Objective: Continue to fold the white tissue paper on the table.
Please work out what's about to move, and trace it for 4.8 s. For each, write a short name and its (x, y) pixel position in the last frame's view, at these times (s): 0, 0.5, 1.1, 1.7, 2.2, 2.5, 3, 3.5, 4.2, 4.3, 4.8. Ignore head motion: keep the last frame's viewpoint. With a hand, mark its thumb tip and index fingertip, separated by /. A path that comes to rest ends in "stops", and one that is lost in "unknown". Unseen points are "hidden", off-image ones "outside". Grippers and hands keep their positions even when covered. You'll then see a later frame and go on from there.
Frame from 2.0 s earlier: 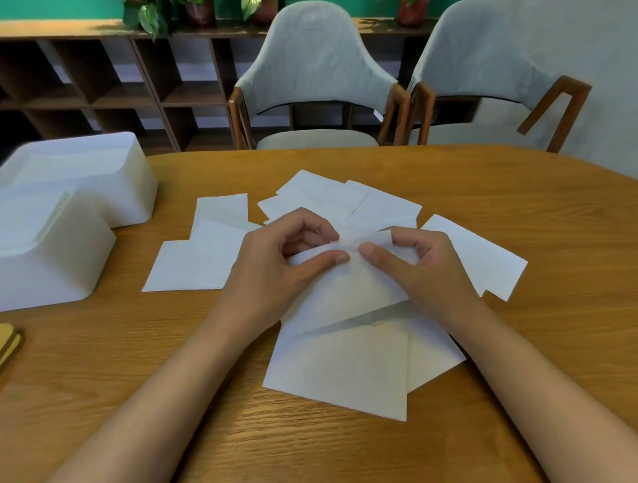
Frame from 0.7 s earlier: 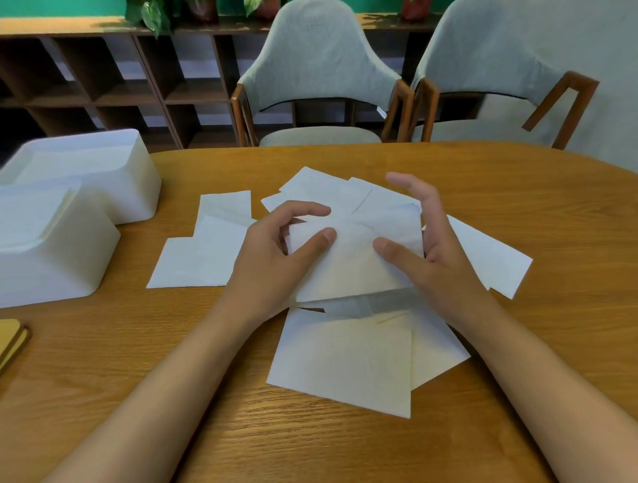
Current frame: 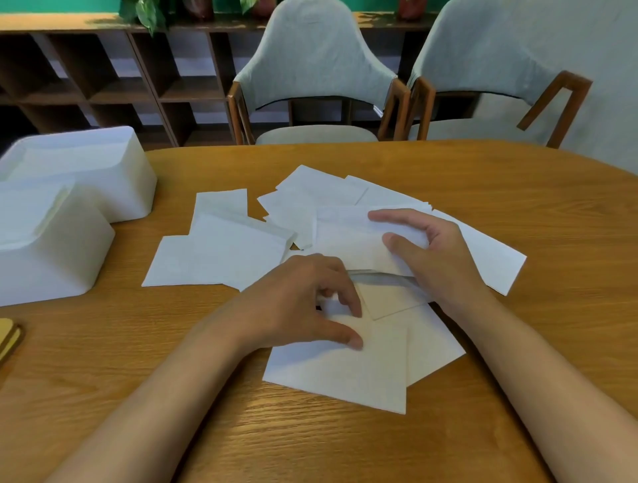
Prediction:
stack of white tissues: (367, 239) (362, 240) (371, 227) (363, 231) (349, 262) (362, 250) (375, 243) (380, 239) (400, 258) (406, 253) (384, 228)
white tissue: (339, 361) (350, 322) (341, 274) (339, 273) hidden hidden hidden hidden hidden hidden hidden
white tissue: (242, 249) (242, 249) (242, 249) (242, 249) (242, 249) (231, 240) (285, 266) (291, 280) (334, 271) (345, 263) (341, 266)
white tissue: (220, 203) (220, 203) (220, 203) (220, 203) (220, 203) (220, 203) (232, 214) (225, 220) stops
white tissue: (181, 261) (181, 261) (181, 261) (181, 261) (181, 261) (181, 261) (190, 277) (188, 285) stops
white tissue: hidden hidden hidden hidden (275, 298) (275, 298) (305, 306) (302, 326) stops
white tissue: (391, 296) (391, 296) (391, 296) (391, 296) (391, 296) (391, 296) (414, 299) stops
white tissue: (431, 344) (431, 344) (431, 344) (431, 344) (431, 344) (431, 344) (452, 348) stops
white tissue: hidden hidden (347, 323) (347, 323) (347, 323) (347, 323) (381, 320) (388, 328) stops
left hand: (364, 341)/(361, 315) (361, 304)/(348, 286) (332, 245)/(329, 231) (333, 240)/(334, 229) (313, 227)/(317, 213) (283, 258)/(299, 238) (290, 254)/(303, 231) (298, 232)/(308, 228) (328, 244)/(321, 227) (325, 247)/(321, 231) (315, 251)/(315, 251)
right hand: (388, 232)/(372, 214) (379, 218)/(359, 224) (358, 245)/(362, 197) (351, 251)/(367, 181) (370, 243)/(354, 241) (385, 236)/(366, 234) (404, 229)/(382, 226) (406, 227)/(385, 222) (370, 231)/(368, 244) (377, 226)/(372, 238) (380, 226)/(370, 220)

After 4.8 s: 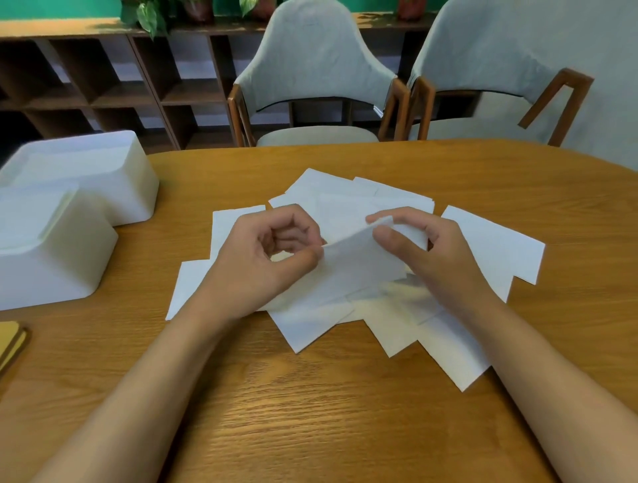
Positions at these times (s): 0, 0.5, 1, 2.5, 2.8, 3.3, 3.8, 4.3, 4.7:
stack of white tissues: (384, 229) (405, 245) (393, 257) (342, 262) (341, 261) (359, 243) (355, 247) (351, 254) (355, 241)
white tissue: (229, 223) (229, 223) (229, 223) (229, 223) (229, 223) (229, 223) (229, 223) (225, 246) (248, 264)
white tissue: (189, 288) (189, 288) (189, 288) (189, 288) (189, 288) (249, 294) (247, 295) (180, 299) (180, 299)
left hand: (315, 252)/(316, 252) (325, 239)/(324, 233) (320, 230)/(319, 222) (323, 231)/(319, 216) (315, 232)/(315, 217) (279, 265)/(286, 248) (279, 275)/(284, 246) (245, 248)/(261, 239) (233, 215)/(249, 212)
right hand: (380, 226)/(370, 220) (371, 229)/(364, 233) (369, 243)/(356, 236) (357, 244)/(368, 185) (364, 245)/(347, 233) (386, 231)/(368, 222) (381, 234)/(365, 227) (377, 245)/(358, 234) (370, 234)/(365, 221)

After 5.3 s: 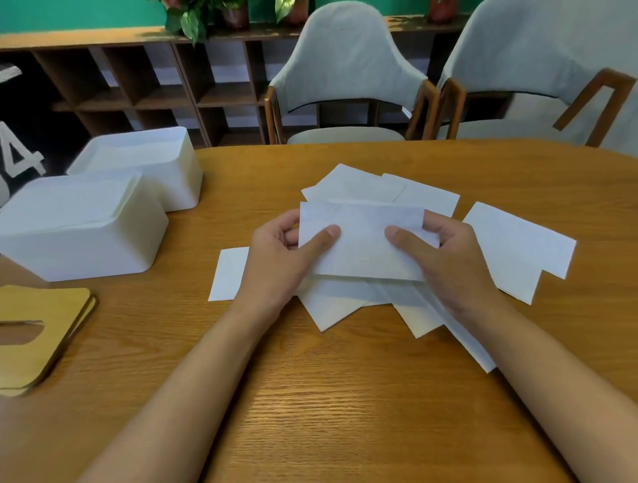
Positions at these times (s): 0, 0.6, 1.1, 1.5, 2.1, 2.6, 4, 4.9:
stack of white tissues: (374, 244) (364, 244) (368, 240) (367, 241) (375, 237) (379, 235) (366, 256) (355, 261)
white tissue: (231, 274) (231, 274) (231, 274) (231, 274) (282, 272) (289, 273) (343, 277) hidden
left hand: (330, 226)/(330, 214) (339, 233)/(334, 219) (330, 223)/(321, 196) (336, 235)/(336, 212) (293, 251)/(289, 237) (305, 244)/(303, 244) (338, 248)/(335, 229) (330, 230)/(331, 211)
right hand: (391, 223)/(390, 218) (378, 236)/(403, 175) (389, 238)/(373, 218) (390, 237)/(378, 217) (397, 234)/(384, 216) (396, 227)/(386, 211) (353, 260)/(366, 194) (373, 240)/(395, 176)

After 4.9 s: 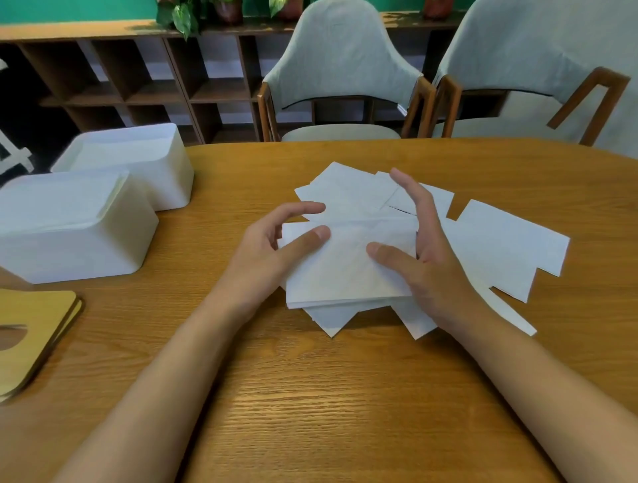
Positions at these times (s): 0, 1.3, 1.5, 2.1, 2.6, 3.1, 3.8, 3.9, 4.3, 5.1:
stack of white tissues: (349, 263) (383, 229) (382, 228) (369, 269) (350, 261) (360, 248) (345, 244) (344, 244) (376, 227) (388, 214)
white tissue: (332, 318) (335, 295) (342, 286) (353, 258) hidden hidden hidden hidden hidden hidden
white tissue: (350, 302) (350, 302) (350, 302) (350, 302) (350, 302) (350, 302) (350, 302) (350, 302) (350, 302) (334, 279)
left hand: (324, 231)/(325, 211) (304, 265)/(314, 262) (308, 259)/(318, 258) (327, 255)/(323, 223) (326, 256)/(322, 222) (323, 229)/(312, 191) (319, 239)/(319, 205) (316, 236)/(315, 204) (324, 247)/(320, 219) (309, 260)/(314, 256)
right hand: (368, 241)/(390, 176) (408, 229)/(394, 210) (402, 223)/(390, 210) (362, 246)/(386, 182) (359, 252)/(382, 183) (376, 241)/(400, 174) (369, 242)/(375, 183) (374, 245)/(357, 212) (400, 231)/(388, 207) (415, 220)/(401, 192)

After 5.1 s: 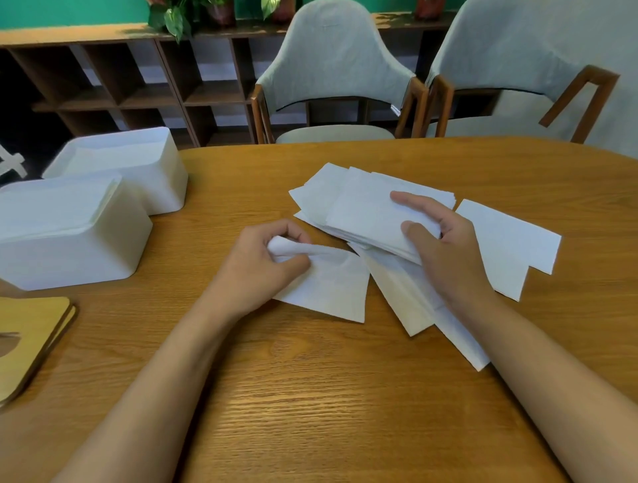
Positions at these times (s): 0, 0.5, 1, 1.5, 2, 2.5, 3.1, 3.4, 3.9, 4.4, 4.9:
stack of white tissues: (381, 214) (395, 244) (341, 254) (352, 241) (373, 220) (460, 209) (439, 220) (449, 211) (470, 214) (460, 210) (437, 227)
white tissue: (324, 281) (332, 252) hidden hidden hidden hidden hidden hidden hidden hidden hidden
white tissue: hidden hidden hidden hidden (421, 279) (421, 279) (434, 280) (424, 251) (412, 242) (405, 277) (398, 271)
left hand: (303, 261)/(308, 257) (312, 238)/(310, 235) (320, 241)/(311, 224) (319, 227)/(292, 192) (341, 224)/(312, 184) (420, 239)/(391, 206) (438, 287)/(439, 282) (416, 232)/(419, 230) (415, 249)/(405, 221) (416, 245)/(413, 242) (409, 242)/(400, 244)
right hand: (408, 220)/(394, 192) (365, 231)/(356, 228) (350, 248)/(376, 181) (374, 231)/(390, 176) (393, 233)/(404, 155) (479, 213)/(470, 187) (458, 223)/(442, 205) (469, 213)/(433, 219) (453, 224)/(447, 231) (451, 231)/(441, 231) (424, 252)/(436, 182)

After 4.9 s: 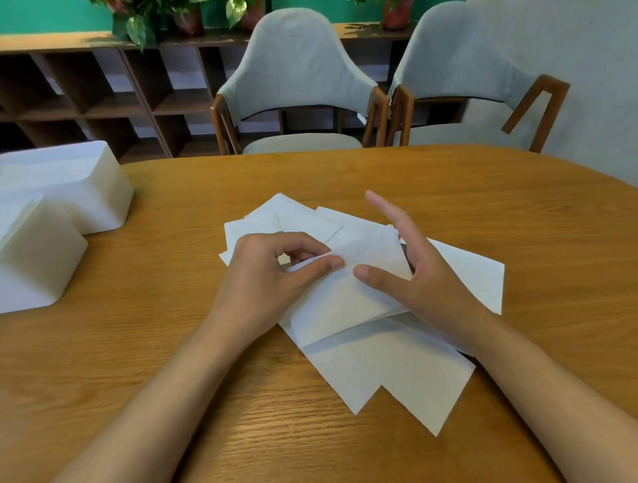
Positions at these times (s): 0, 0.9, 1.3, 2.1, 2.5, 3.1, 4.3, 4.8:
stack of white tissues: (369, 244) (348, 263) (375, 241) (377, 242) (372, 233) (382, 238) (350, 252) (374, 238)
white tissue: (421, 376) (421, 376) (421, 376) (416, 355) (415, 292) (347, 302) hidden hidden
left hand: (339, 260)/(332, 262) (317, 239)/(316, 224) (339, 289)/(352, 279) (402, 365)/(397, 353) (380, 292)/(383, 299) (340, 266)/(335, 263) (326, 249)/(299, 208) (368, 338)/(368, 311)
right hand: (356, 270)/(366, 197) (371, 263)/(354, 239) (396, 240)/(377, 223) (397, 239)/(379, 225) (414, 208)/(380, 230) (369, 267)/(354, 253) (371, 253)/(378, 185) (391, 242)/(380, 215)

